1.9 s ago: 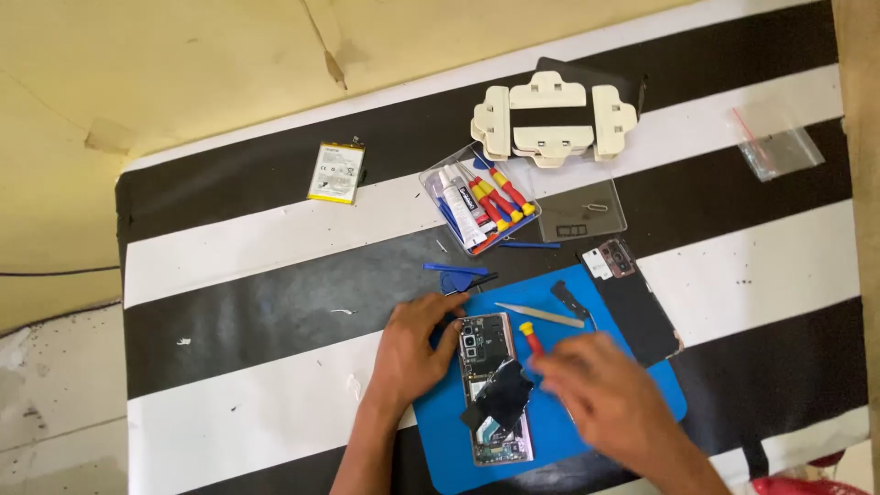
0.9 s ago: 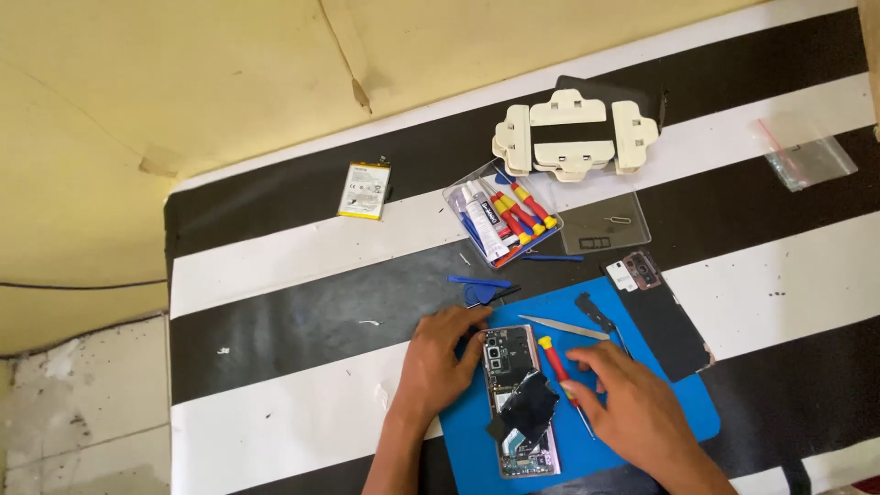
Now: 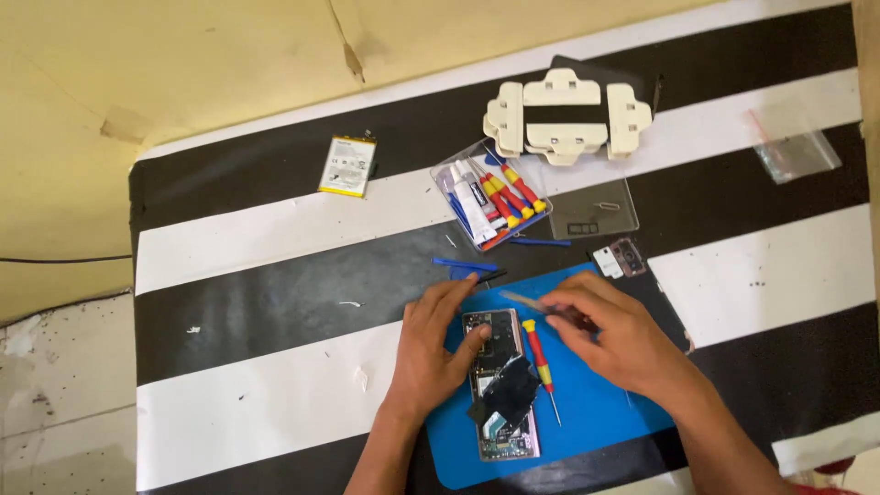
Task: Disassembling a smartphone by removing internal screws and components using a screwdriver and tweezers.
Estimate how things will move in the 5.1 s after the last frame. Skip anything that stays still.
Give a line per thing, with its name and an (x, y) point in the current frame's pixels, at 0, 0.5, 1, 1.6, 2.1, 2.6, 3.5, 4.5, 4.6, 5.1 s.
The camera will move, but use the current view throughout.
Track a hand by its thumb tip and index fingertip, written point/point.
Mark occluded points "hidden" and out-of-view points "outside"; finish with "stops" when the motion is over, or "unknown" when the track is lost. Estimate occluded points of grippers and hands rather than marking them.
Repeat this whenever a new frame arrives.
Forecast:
red and yellow screwdriver: (543, 371) (543, 371) (543, 371) (543, 371) (543, 371) (543, 371) (559, 322) (542, 328) (541, 327) (537, 319)
silver tweezers: (539, 305) (557, 316) (564, 330) (568, 333) (580, 322) (533, 328) (450, 305) stops
left hand: (487, 328)/(474, 277) (495, 332)/(501, 316) (476, 318)/(480, 304) (476, 318)/(481, 305) (479, 321)/(482, 305) (500, 342)/(507, 315) (461, 317)/(453, 325) stops
right hand: (552, 326)/(540, 305) (551, 321)/(547, 307) (562, 333)/(564, 319) (564, 334)/(569, 325) (578, 322)/(573, 316) (536, 343)/(544, 321) (560, 347)/(585, 291) (555, 326)/(580, 310) (551, 326)/(576, 309) (536, 312)/(574, 313)

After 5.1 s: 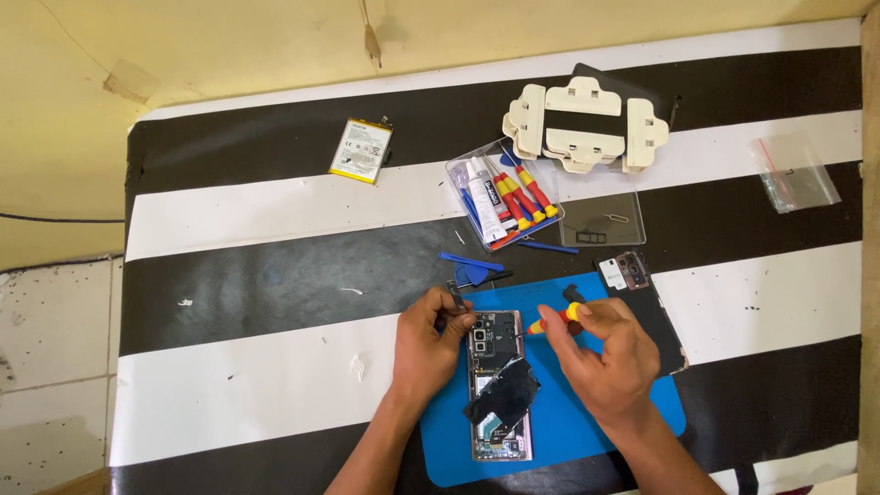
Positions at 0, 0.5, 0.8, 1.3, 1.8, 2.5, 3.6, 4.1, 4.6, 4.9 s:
red and yellow screwdriver: (550, 322) (549, 319) (537, 316) (533, 324) (534, 327) (534, 317) (533, 316) (561, 298) (540, 328) (540, 328)
silver tweezers: (457, 297) (455, 297) (454, 296) (453, 297) (455, 296) (480, 322) (492, 332) (479, 306) (575, 349) (571, 345)
left hand: (469, 315)/(458, 318) (470, 315)/(457, 321) (469, 315)/(459, 320) (468, 313)/(457, 319) (469, 312)/(459, 318) (498, 327)/(492, 335) (503, 321)/(503, 342) (502, 329)/(498, 325) (528, 364)/(529, 343) (465, 311)/(476, 295)
right hand: (542, 316)/(582, 319) (539, 312)/(575, 318) (535, 321)/(550, 300) (540, 329)/(545, 313) (535, 350)/(548, 316) (525, 332)/(542, 299) (536, 328)/(542, 292) (555, 319)/(573, 255) (570, 357)/(568, 348) (567, 347)/(562, 334)

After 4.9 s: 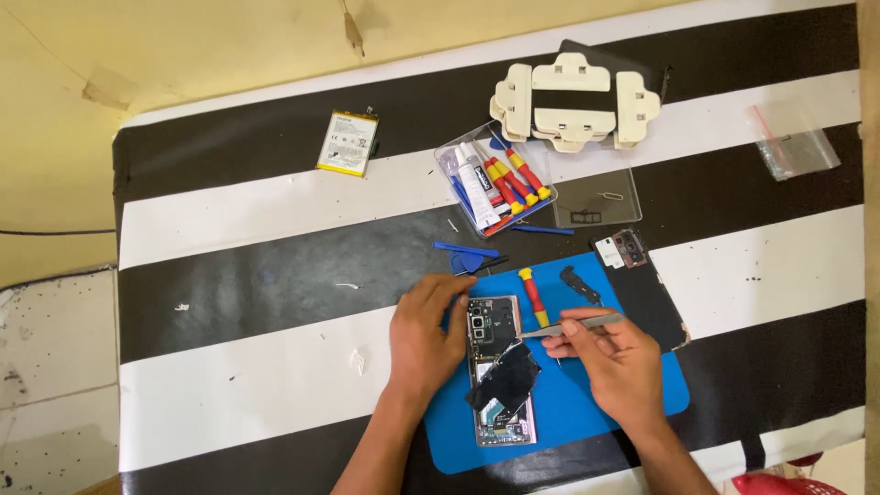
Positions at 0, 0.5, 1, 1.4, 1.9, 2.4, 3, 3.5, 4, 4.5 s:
red and yellow screwdriver: (539, 311) (539, 311) (539, 311) (539, 311) (539, 311) (539, 311) (539, 311) (539, 311) (534, 296) (562, 346)
silver tweezers: (571, 326) (569, 325) (568, 330) (569, 334) (570, 336) (598, 343) (611, 358) (608, 353) (601, 343) (593, 328)
black charging coil sheet: (505, 381) (505, 381) (505, 381) (505, 381) (505, 381) (510, 379) (513, 375) (491, 347) (482, 356) (485, 354)
left hand: (462, 298)/(472, 282) (476, 302)/(480, 290) (475, 302)/(481, 293) (476, 302)/(482, 294) (477, 304)/(482, 294) (511, 425)/(482, 386) (522, 411)/(497, 371) (472, 343)/(468, 323) (446, 275)/(450, 279) (491, 314)/(485, 272)
right hand: (567, 328)/(561, 316) (563, 327)/(563, 318) (562, 328)/(559, 324) (565, 333)/(560, 328) (565, 337)/(560, 329) (595, 345)/(591, 335) (606, 359)/(602, 348) (594, 356)/(589, 343) (537, 309)/(543, 263) (558, 365)/(592, 326)

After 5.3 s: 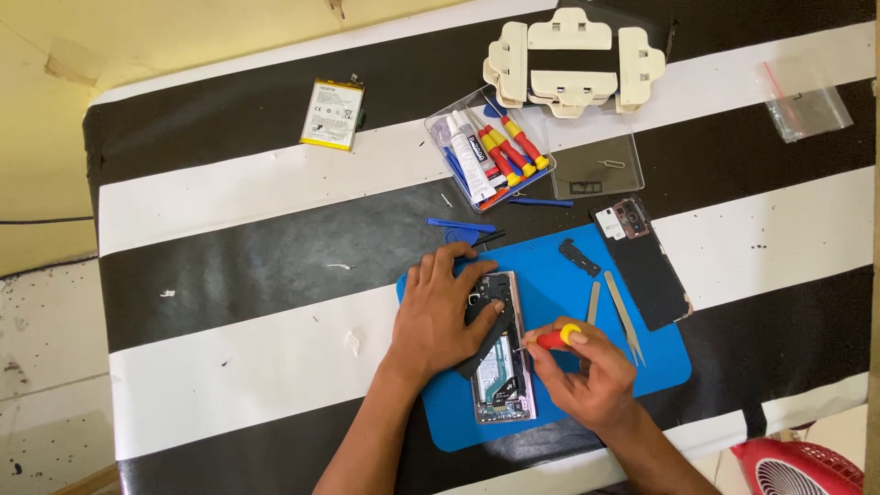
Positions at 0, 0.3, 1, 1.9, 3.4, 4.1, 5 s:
red and yellow screwdriver: (550, 340) (558, 333) (537, 360) (532, 345) (529, 337) (539, 325) (530, 333)
black charging coil sheet: (485, 340) (486, 340) (486, 339) (487, 339) (483, 340) (493, 311) (492, 314)
left hand: (501, 305)/(491, 263) (501, 305)/(493, 266) (500, 305)/(492, 267) (499, 304)/(493, 267) (498, 304)/(492, 267) (515, 326)/(494, 266) (514, 338)/(495, 266)
right hand: (532, 353)/(561, 329) (534, 345)/(585, 325) (540, 372)/(542, 358) (517, 373)/(544, 344) (533, 358)/(537, 329) (543, 343)/(551, 313) (519, 348)/(541, 320)

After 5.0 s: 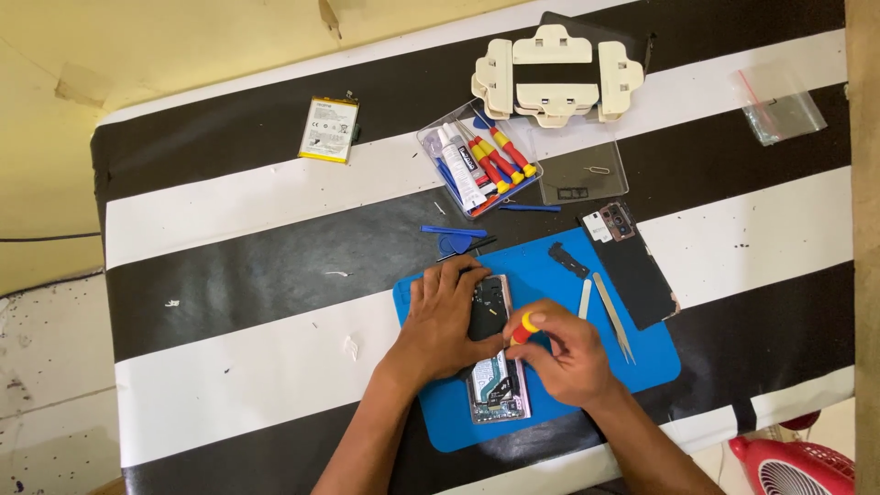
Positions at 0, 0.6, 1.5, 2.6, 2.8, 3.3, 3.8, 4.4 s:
red and yellow screwdriver: (521, 333) (523, 340) (527, 339) (527, 344) (528, 336) (534, 333) (530, 318) (561, 335)
right hand: (511, 348)/(529, 318) (499, 360)/(524, 330) (518, 346)/(526, 308) (502, 356)/(521, 323) (521, 347)/(525, 305) (516, 346)/(536, 302) (523, 331)/(537, 278) (545, 349)/(552, 287)

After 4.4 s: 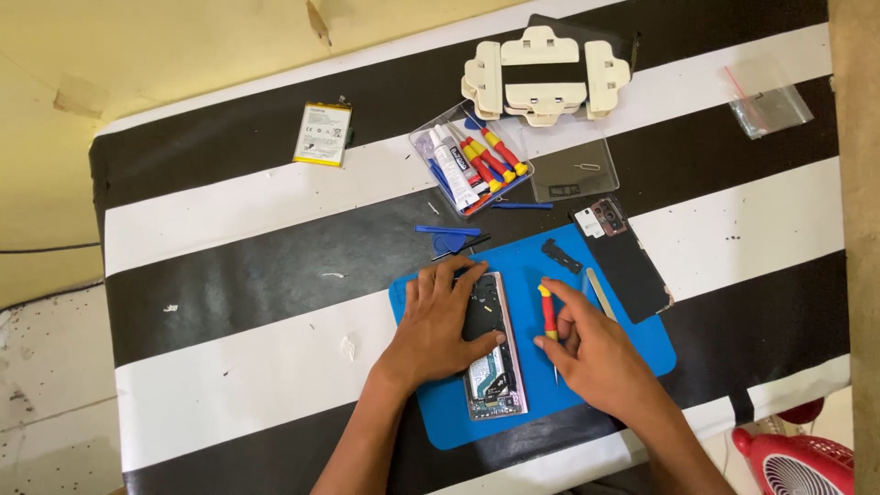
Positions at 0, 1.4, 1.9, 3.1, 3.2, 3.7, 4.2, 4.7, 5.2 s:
red and yellow screwdriver: (550, 326) (519, 305) stops
orange plastic pry tool: (476, 205) (473, 203) (510, 268) (513, 346) stops
right hand: (540, 343)/(545, 282) (486, 214)/(488, 206) (519, 283)/(508, 268) (521, 366)/(514, 351) (521, 361)/(513, 347) (522, 355)/(515, 361) (517, 358)/(514, 358) (518, 351)/(510, 350) (522, 358)/(512, 349)

